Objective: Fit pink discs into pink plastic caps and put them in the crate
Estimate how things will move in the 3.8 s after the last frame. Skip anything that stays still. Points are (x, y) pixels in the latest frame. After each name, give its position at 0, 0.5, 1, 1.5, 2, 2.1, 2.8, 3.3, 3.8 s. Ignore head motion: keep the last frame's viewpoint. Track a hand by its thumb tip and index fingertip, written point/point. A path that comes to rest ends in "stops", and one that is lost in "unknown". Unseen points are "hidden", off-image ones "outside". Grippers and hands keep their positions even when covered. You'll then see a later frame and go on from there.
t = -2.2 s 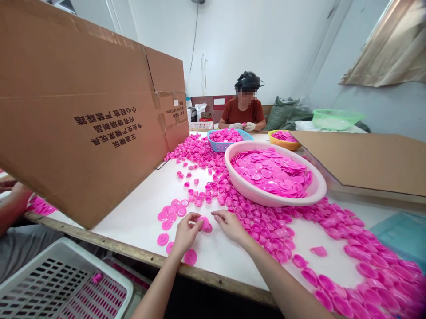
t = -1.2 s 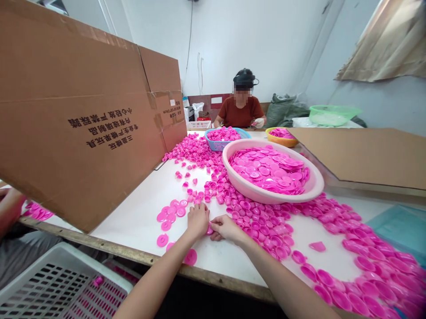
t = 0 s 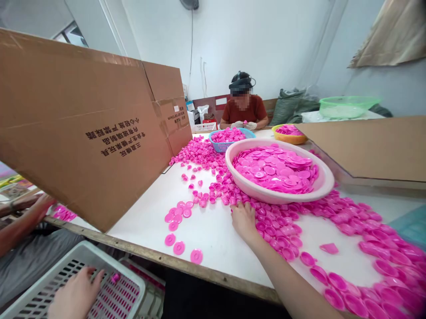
pink plastic disc: hidden hidden (206, 218) (215, 228) hidden hidden hidden hidden hidden
right hand: (235, 211)/(232, 208) (233, 211)/(229, 207) (218, 217)/(214, 211) (216, 227)/(216, 226) (216, 226)/(217, 225) (216, 226)/(217, 226) (210, 235)/(208, 232) unknown

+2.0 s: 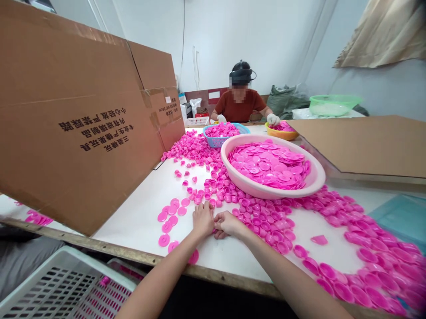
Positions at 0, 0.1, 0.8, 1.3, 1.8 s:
left hand: (211, 210)/(210, 209) (212, 210)/(211, 209) (89, 289)/(80, 292) (243, 210)/(246, 205) unknown
right hand: (211, 225)/(212, 224) (211, 225)/(213, 224) (206, 236)/(203, 232) unknown

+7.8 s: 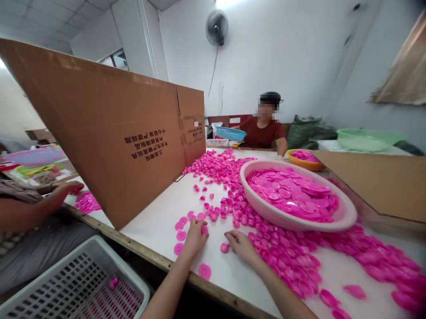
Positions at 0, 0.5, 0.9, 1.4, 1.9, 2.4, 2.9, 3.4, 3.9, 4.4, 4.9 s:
pink plastic disc: (204, 229) (226, 245) (224, 244) hidden hidden hidden hidden hidden hidden hidden hidden
pink plastic disc: hidden (199, 232) (199, 232) (199, 232) (199, 232) (199, 232) (198, 231) (225, 244) (226, 248) (174, 270) (102, 301)
pink plastic cap: hidden hidden hidden hidden hidden (236, 226) (224, 246) (225, 247) (225, 250) (226, 251) (102, 302)
left hand: (207, 232)/(207, 222) (226, 238)/(226, 238) (225, 230)/(222, 239) (225, 228)/(224, 230) (199, 229)/(195, 231) (167, 235)/(166, 234) (203, 229)/(201, 230) (223, 236)/(221, 242) (226, 227)/(225, 225) (231, 229)/(227, 234) (129, 247)/(122, 246)
right hand: (229, 234)/(224, 237) (227, 238)/(224, 240) (227, 243)/(228, 247) (226, 242)/(229, 245) (229, 234)/(227, 234) (238, 228)/(233, 223) (223, 240)/(221, 234) (225, 240)/(222, 240) (226, 246)/(226, 244) (224, 245)/(226, 247) (243, 228)/(234, 218)

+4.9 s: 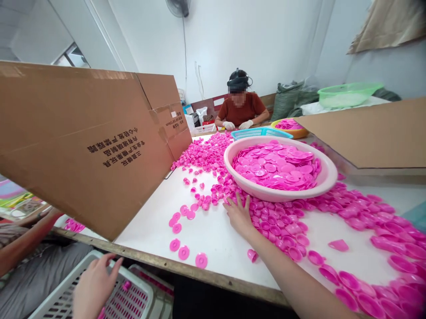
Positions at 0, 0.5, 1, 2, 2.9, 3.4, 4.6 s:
pink plastic disc: hidden hidden (196, 215) (198, 214) (216, 229) (219, 231) hidden
pink plastic cap: hidden hidden hidden (206, 237) (218, 233) (219, 233) hidden
left hand: (120, 257)/(114, 256) (193, 213)/(191, 209) (198, 214)/(199, 213) (200, 212)/(199, 211) (217, 225)/(215, 225) (215, 212)/(214, 208) (126, 276)/(127, 275)
right hand: (233, 211)/(224, 204) (232, 210)/(228, 206) (237, 208)/(233, 203) (214, 241)/(200, 232) (218, 228)/(215, 226) (219, 226)/(218, 230) (235, 209)/(233, 207)

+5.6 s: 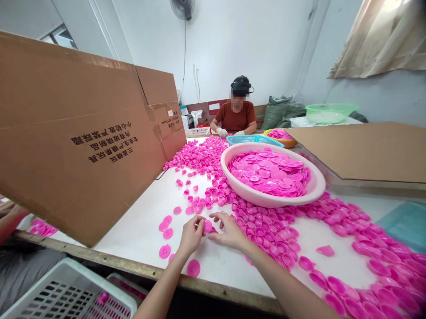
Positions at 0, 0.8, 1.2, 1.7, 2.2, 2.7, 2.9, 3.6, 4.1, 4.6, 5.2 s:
pink plastic disc: (206, 226) (215, 234) (214, 231) (211, 226) hidden hidden hidden hidden hidden hidden hidden
pink plastic cap: (212, 231) (217, 234) (217, 234) (214, 236) (171, 275) (117, 305) outside outside hidden hidden hidden
pink plastic disc: hidden hidden hidden hidden (190, 210) (190, 210) (190, 210) (212, 230) (215, 235) (216, 232) hidden
pink plastic cap: hidden hidden hidden hidden hidden hidden (217, 226) (213, 234) (215, 236) (216, 236) hidden
left hand: (203, 219)/(207, 221) (213, 219)/(212, 223) (214, 220)/(213, 225) (204, 213)/(210, 224) (162, 256)/(164, 268) (126, 252)/(128, 242) (182, 213)/(181, 206) (211, 227)/(211, 226) (213, 214)/(213, 215) (214, 214)/(215, 216) unknown
right hand: (211, 235)/(210, 218) (212, 229)/(215, 228) (211, 230)/(215, 230) (210, 226)/(209, 222) (194, 261)/(191, 251) (231, 217)/(228, 213) (219, 226)/(213, 222) (214, 225)/(212, 229) (213, 228)/(214, 231) (215, 228)/(216, 231) (238, 219)/(230, 218)

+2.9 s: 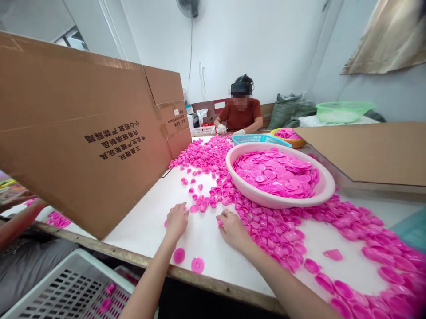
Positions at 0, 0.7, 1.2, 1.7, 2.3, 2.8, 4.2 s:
pink plastic disc: (194, 208) (216, 228) (219, 233) (220, 230) hidden hidden hidden
pink plastic cap: (220, 224) (217, 232) (219, 234) (220, 234) hidden hidden hidden
pink plastic disc: (182, 208) (182, 208) (182, 208) (182, 208) (182, 208) (183, 209) (223, 225)
left hand: (186, 210)/(185, 204) (214, 225)/(215, 224) (217, 213)/(217, 213) (218, 213)/(219, 214) unknown
right hand: (223, 224)/(217, 220) (218, 223)/(215, 227) (217, 226)/(217, 229) (218, 226)/(219, 229) (242, 218)/(233, 217) (228, 217)/(222, 214) (225, 222)/(224, 221)

